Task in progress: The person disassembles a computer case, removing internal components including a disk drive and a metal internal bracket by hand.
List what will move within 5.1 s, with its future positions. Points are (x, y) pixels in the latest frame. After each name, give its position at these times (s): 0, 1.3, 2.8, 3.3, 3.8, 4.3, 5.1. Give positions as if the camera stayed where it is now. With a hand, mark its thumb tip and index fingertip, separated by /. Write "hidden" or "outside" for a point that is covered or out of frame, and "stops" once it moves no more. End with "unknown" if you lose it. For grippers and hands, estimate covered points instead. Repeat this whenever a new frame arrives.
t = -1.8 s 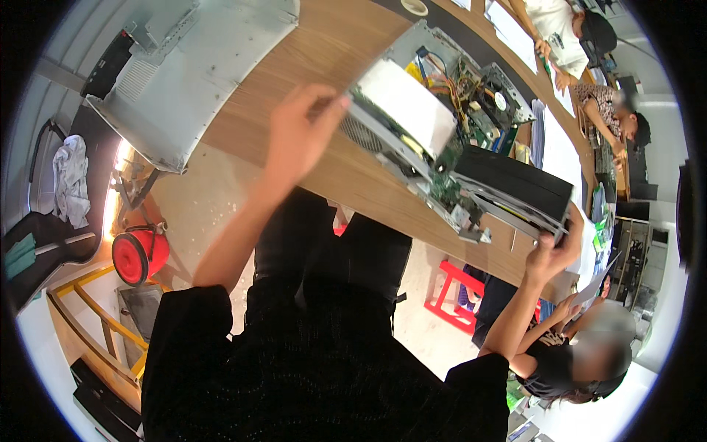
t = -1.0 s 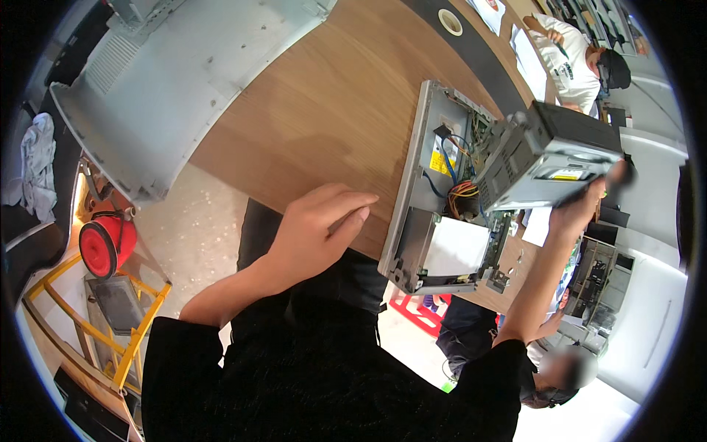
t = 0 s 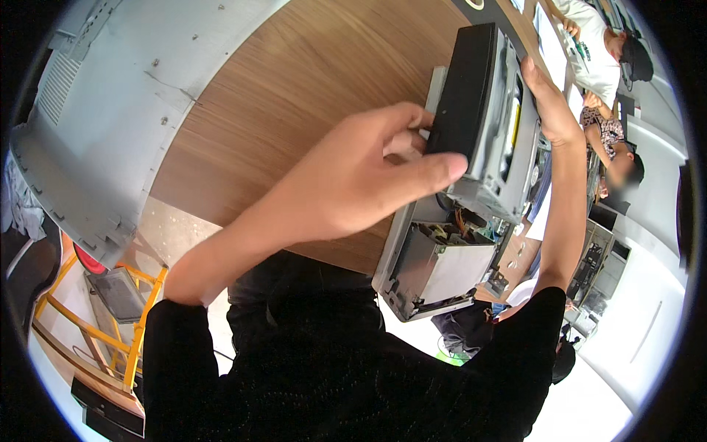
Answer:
optical disk drive in metal bracket: (486, 119) (573, 148) (530, 92) (561, 136) (596, 132) (571, 112) (485, 47)
left hand: (459, 157)/(438, 139) (490, 170)/(454, 107) (624, 135)/(596, 83) (644, 194)/(620, 132) (555, 168)/(565, 86) (583, 110)/(580, 76) (429, 9)/(442, 18)
right hand: (523, 55)/(500, 62) (645, 137)/(621, 121) (598, 103)/(590, 66) (607, 116)/(600, 95) (597, 127)/(590, 107) (597, 126)/(588, 101) (487, 268)/(483, 254)

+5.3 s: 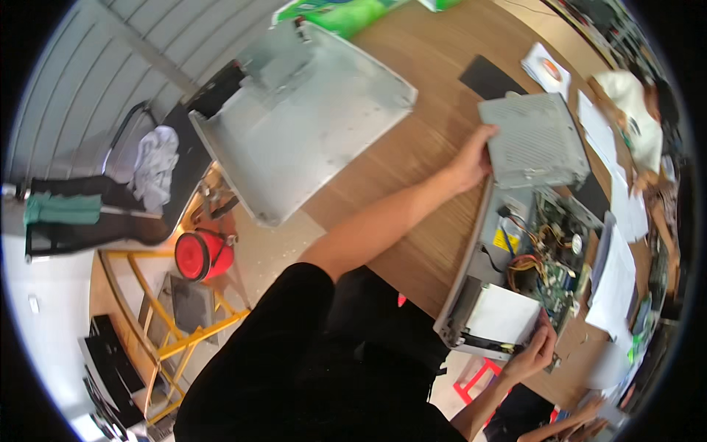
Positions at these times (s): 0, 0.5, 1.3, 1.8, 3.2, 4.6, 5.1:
optical disk drive in metal bracket: (534, 140) (525, 122) (515, 115) (536, 162) (541, 164) (482, 87) (493, 100)
open computer case with motherboard: (519, 271) (519, 271) (519, 271) (519, 271) (519, 271) (514, 273) (508, 289)
left hand: (490, 123)/(502, 125) (487, 114)/(501, 118) (482, 107)/(493, 114) (510, 153)/(504, 129) (517, 157)/(511, 134) (442, 72)/(451, 74) (457, 72)/(460, 69)
right hand: (544, 326)/(540, 316) (548, 325)/(540, 314) (539, 326)/(535, 317) (539, 328)/(534, 318) (540, 327)/(535, 317) (438, 356)/(443, 333) (501, 370)/(538, 369)

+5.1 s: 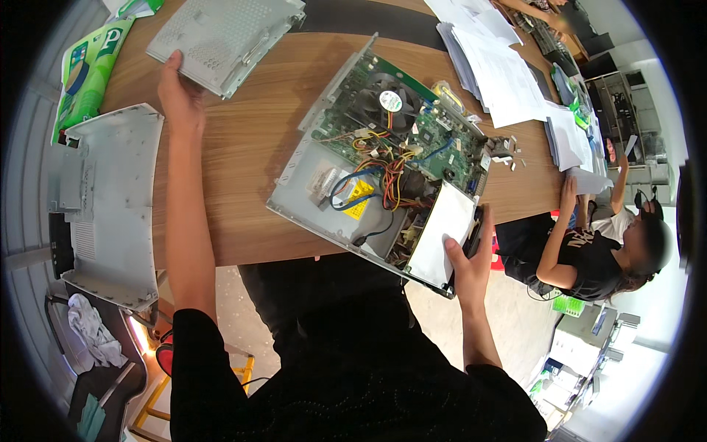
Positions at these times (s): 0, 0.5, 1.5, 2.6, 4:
optical disk drive in metal bracket: (226, 39) (138, 120) (305, 134) (351, 140) (350, 132)
open computer case with motherboard: (387, 168) (338, 123) (331, 78) stops
left hand: (173, 54)/(183, 45) (70, 159)/(76, 130) (348, 215)/(292, 199) (325, 227)/(310, 197) (304, 213)/(301, 196)
right hand: (449, 240)/(490, 209) (425, 144)/(452, 103) (312, 237)/(319, 203) (347, 198)/(373, 170) (354, 193)/(393, 153)

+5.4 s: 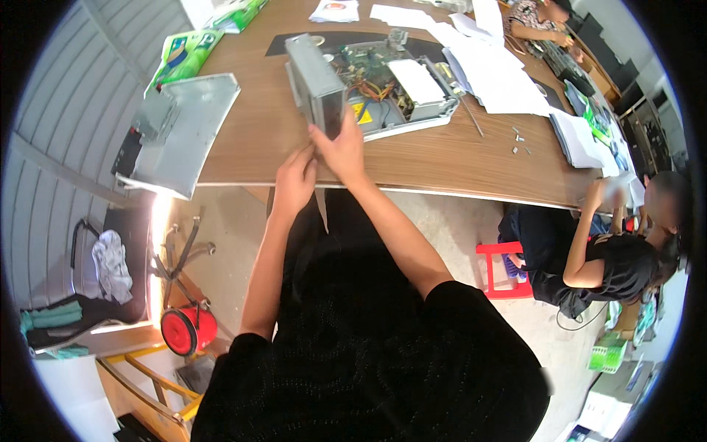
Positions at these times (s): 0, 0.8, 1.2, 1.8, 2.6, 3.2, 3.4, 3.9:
optical disk drive in metal bracket: (315, 83) (306, 92) (293, 103) (298, 112) (360, 75) (354, 75) (358, 77) (365, 77)
open computer case with motherboard: (381, 86) (381, 86) (381, 86) (366, 103) (332, 65) (320, 68) (322, 72) (327, 75)
left hand: (313, 161)/(312, 146) (244, 112)/(249, 104) (268, 69)/(271, 64) (287, 65)/(300, 60) (269, 73)/(271, 75) stops
right hand: (312, 127)/(338, 102) (309, 143)/(332, 107) (309, 152)/(331, 112) (313, 162)/(337, 136) (383, 100)/(378, 91) (383, 97)/(375, 84) (384, 98)/(378, 86) (387, 100)/(380, 86)

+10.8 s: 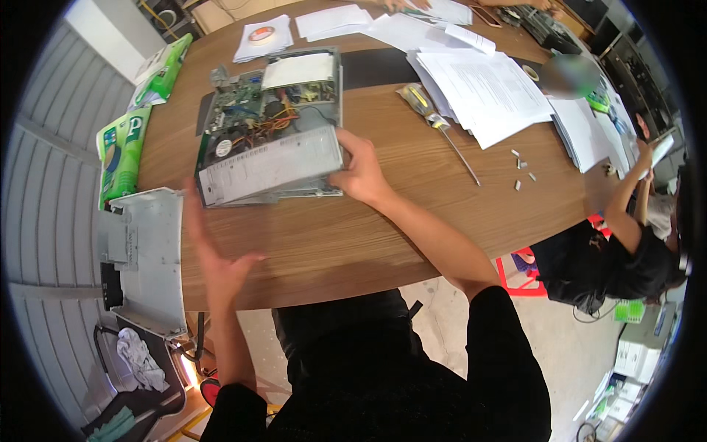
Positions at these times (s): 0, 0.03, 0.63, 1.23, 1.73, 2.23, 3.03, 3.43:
optical disk drive in metal bracket: (272, 166) (267, 168) (445, 170) (469, 148) (456, 154) stops
open computer case with motherboard: (271, 119) (271, 119) (255, 130) (264, 134) (265, 133) (268, 134) (281, 113) (287, 78)
left hand: (256, 253)/(178, 201) (264, 249)/(185, 201) (271, 212)/(261, 175) (232, 197)/(225, 182) (234, 194)/(228, 178) (239, 192)/(228, 176) (267, 188)/(247, 178) (286, 189)/(281, 184)
right hand: (332, 174)/(322, 145) (330, 177)/(321, 148) (494, 183)/(485, 151) (504, 160)/(512, 116) (428, 184)/(419, 172) (344, 149)/(365, 163) (366, 97)/(385, 102) (328, 18)/(340, 6)

